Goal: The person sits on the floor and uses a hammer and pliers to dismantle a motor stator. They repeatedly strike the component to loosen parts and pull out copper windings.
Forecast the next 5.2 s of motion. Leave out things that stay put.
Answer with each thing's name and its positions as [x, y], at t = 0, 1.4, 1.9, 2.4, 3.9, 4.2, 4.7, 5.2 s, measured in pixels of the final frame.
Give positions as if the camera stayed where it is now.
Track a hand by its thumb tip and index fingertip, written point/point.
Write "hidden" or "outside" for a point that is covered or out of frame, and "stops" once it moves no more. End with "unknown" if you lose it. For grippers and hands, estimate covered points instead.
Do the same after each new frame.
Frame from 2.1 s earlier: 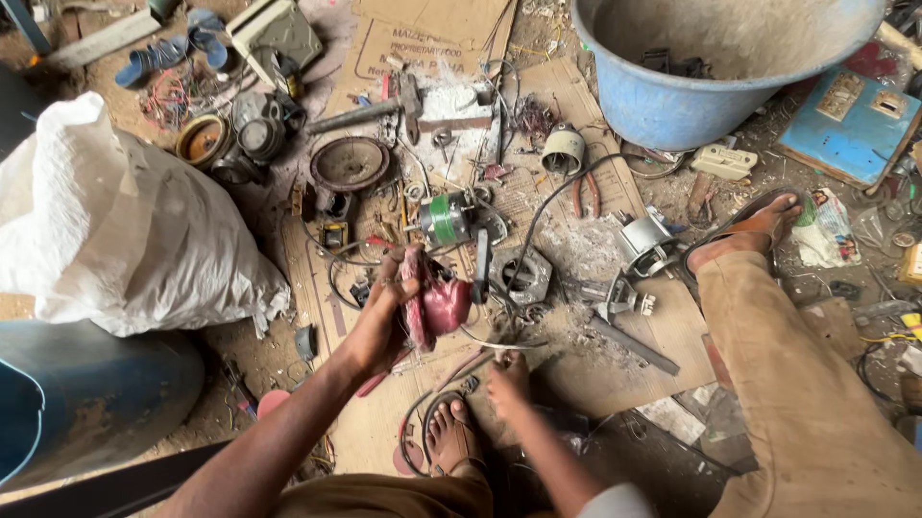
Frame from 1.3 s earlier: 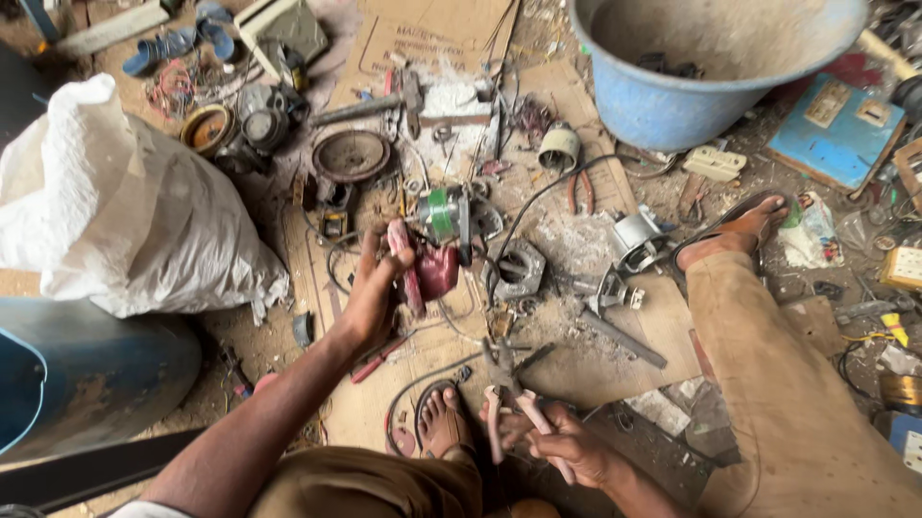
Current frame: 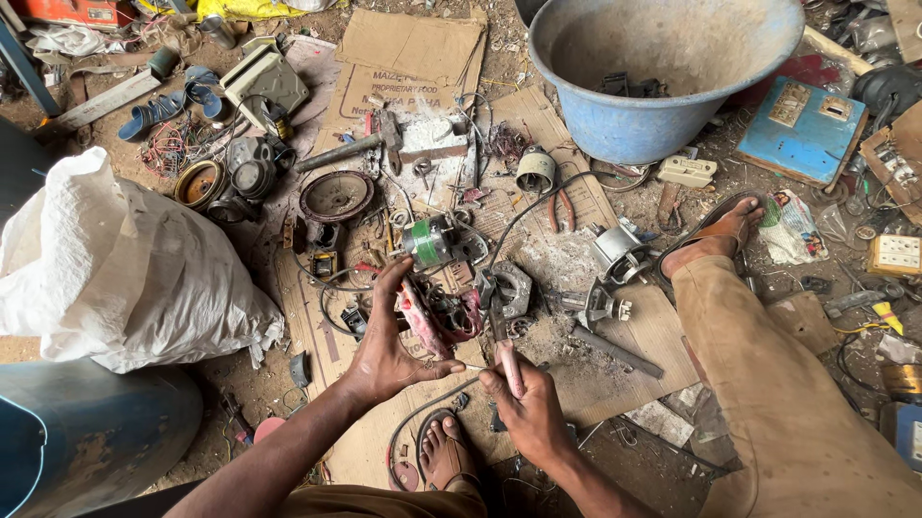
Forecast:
red motor housing: [436, 317] [421, 386] [408, 371] [289, 437] [415, 369] [425, 366] [383, 377] [387, 339]
pink-handled pliers: [507, 363] [569, 406] hidden hidden [559, 410] [568, 416] [596, 359] [555, 380]
black power cable: [516, 220] [463, 278] hidden hidden [162, 444] stops
left hand: [461, 376]/[407, 260] [436, 415]/[399, 351] [431, 401]/[399, 352] [383, 373]/[319, 301] [427, 421]/[393, 360] [437, 396]/[413, 336] [362, 384]/[386, 333] [360, 361]/[401, 280]
right hand: [485, 377]/[486, 385] [522, 280]/[515, 271] unknown

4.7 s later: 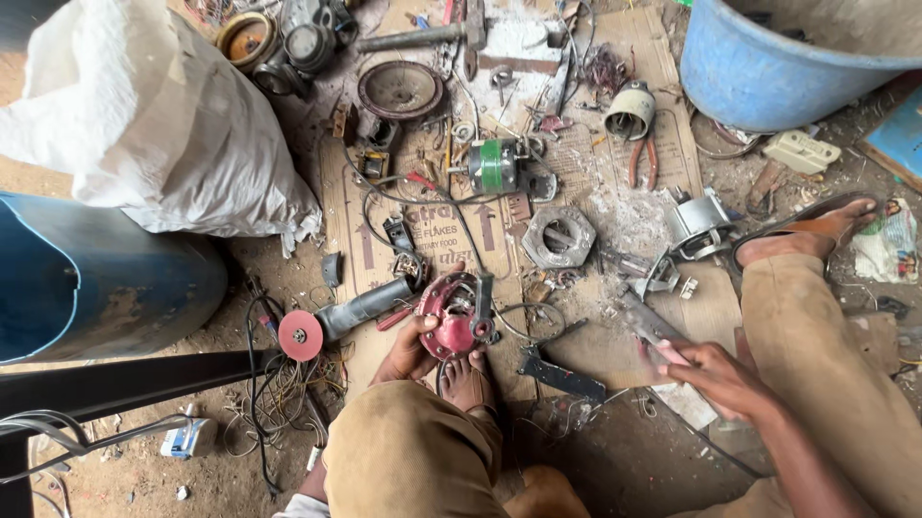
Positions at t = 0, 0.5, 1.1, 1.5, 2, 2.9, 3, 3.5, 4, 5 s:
red motor housing: [454, 318] [497, 293] [529, 313] [531, 322] [497, 246] [494, 238] [495, 236] [535, 237] [569, 264] [545, 275]
pink-handled pliers: [663, 342] [644, 366] [639, 373] [633, 377] [612, 353] [618, 373] stops
red-handled screwdriver: [395, 317] hidden hidden hidden hidden hidden hidden [556, 304] [671, 345] [670, 339]
left hand: [437, 323]/[460, 272] [477, 315]/[511, 227] [496, 267]/[551, 257] [519, 290]/[549, 277] [505, 244]/[462, 190] [450, 186]/[505, 201] [459, 189]/[495, 193] [543, 316]/[482, 142] [552, 337]/[542, 176] [537, 306]/[531, 189]
right hand: [664, 373]/[652, 360] [634, 410]/[608, 378] [626, 402]/[608, 367] [619, 400]/[594, 373] [612, 376]/[617, 363] [415, 322]/[418, 324] [418, 328]/[420, 329] [568, 331]/[561, 323] [669, 353]/[667, 309] [666, 361]/[661, 337]

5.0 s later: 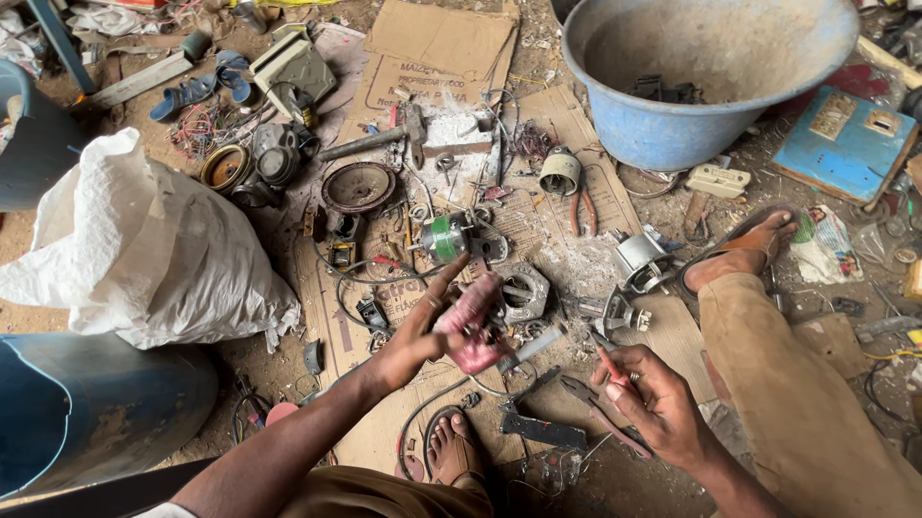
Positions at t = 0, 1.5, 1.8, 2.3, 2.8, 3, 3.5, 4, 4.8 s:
red motor housing: [475, 325] [512, 357] [491, 339] [449, 304] [519, 314] [526, 310] stops
red-handled screwdriver: [612, 368] [609, 365] [594, 389] [607, 474] stops
metal hammer: [382, 138] [382, 138] [382, 138] [382, 138] [382, 138] [382, 138] [382, 138] [422, 151] [373, 145]
left hand: [466, 354]/[460, 253] [492, 440]/[481, 289] [487, 400]/[458, 259] [461, 330]/[417, 257] [528, 351]/[486, 267] [529, 339]/[491, 270] [513, 339]/[476, 286] [420, 155]/[397, 145] [411, 145]/[396, 141]
right hand: [612, 390]/[604, 367] [581, 388]/[597, 393] [589, 403]/[592, 397] [609, 395]/[611, 381] [617, 389]/[621, 378] [623, 395]/[627, 384] [622, 386]/[626, 376] [539, 171]/[540, 174] [559, 219]/[552, 216]

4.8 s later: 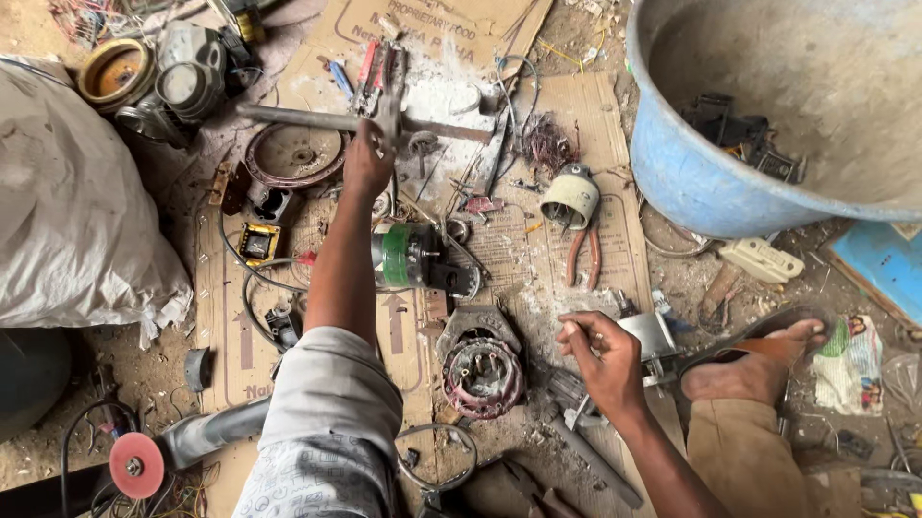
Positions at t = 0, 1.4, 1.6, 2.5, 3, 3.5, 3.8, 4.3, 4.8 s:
red motor housing: [483, 377] [483, 377] [483, 377] [488, 415] [463, 451] [463, 451] [463, 451] [469, 439] [451, 425]
metal hammer: [346, 122] [516, 451] [545, 501] [578, 502] [564, 491] [539, 456] [519, 442] [560, 466] [557, 469]
left hand: [397, 138]/[378, 125] [490, 432]/[495, 364] [510, 467]/[498, 401] [498, 452]/[430, 361] [484, 475]/[420, 378] [377, 436]/[303, 394] [416, 445]/[380, 393] [464, 400]/[459, 373] [446, 362]/[443, 361]
right hand: [570, 328]/[562, 318] outside/[559, 514] outside outside outside [547, 484]/[566, 475] [537, 487]/[558, 492] outside outside

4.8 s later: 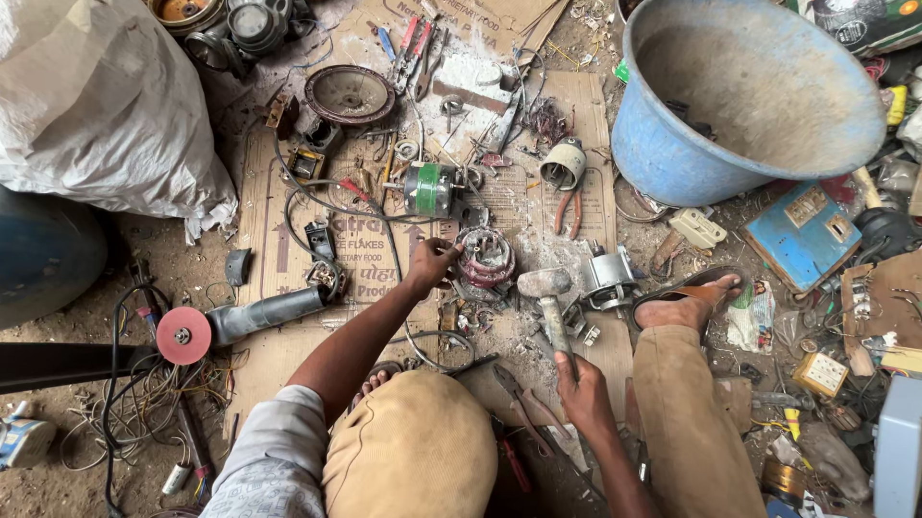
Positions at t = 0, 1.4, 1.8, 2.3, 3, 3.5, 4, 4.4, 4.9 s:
red motor housing: [484, 259] [490, 243] [490, 243] [490, 243] [490, 243] [490, 243] [487, 250] [520, 235] [544, 230]
metal hammer: [552, 314] [517, 274] [605, 227] [520, 272] [531, 269] [507, 298] [576, 340] [569, 342] [565, 325]
left hand: [461, 249]/[454, 254] [375, 236]/[377, 232] [374, 245]/[376, 240] [380, 250]/[381, 245] [378, 257]/[378, 251] [401, 259]/[397, 252] [498, 293]/[526, 227] [479, 245]/[472, 208] [504, 295]/[482, 220]
right hand: [561, 355]/[559, 379] [524, 305]/[534, 316] [596, 290]/[590, 308] [528, 308]/[531, 333] [536, 303]/[535, 333] [516, 323]/[516, 339] [575, 380]/[563, 412] [573, 384]/[566, 413] [573, 365]/[568, 384]

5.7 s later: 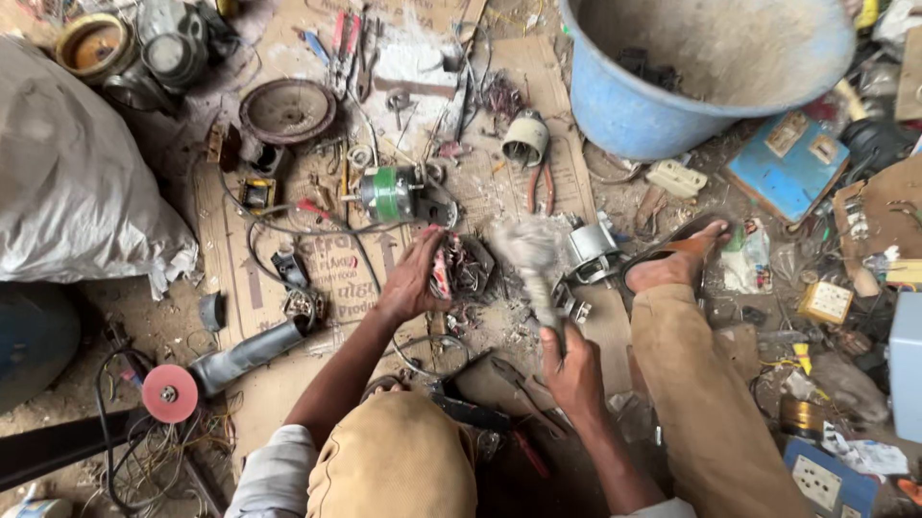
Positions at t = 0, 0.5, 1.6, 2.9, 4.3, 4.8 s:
red motor housing: [455, 268] [458, 271] [449, 286] [460, 355] [454, 351] [424, 343]
metal hammer: [537, 285] [532, 276] [508, 294] [495, 333] stops
motor core with wires: hidden hidden hidden [473, 353] [478, 377] [514, 369]
left hand: [455, 313]/[438, 230] [452, 316]/[434, 233] [452, 323]/[436, 246] [430, 346]/[436, 287] [440, 359]/[457, 298] [450, 367]/[447, 297]
right hand: [543, 333]/[545, 337] [538, 323]/[539, 335] [521, 338]/[534, 345] [477, 390]/[485, 342] [481, 412]/[488, 377] [511, 386]/[518, 360]

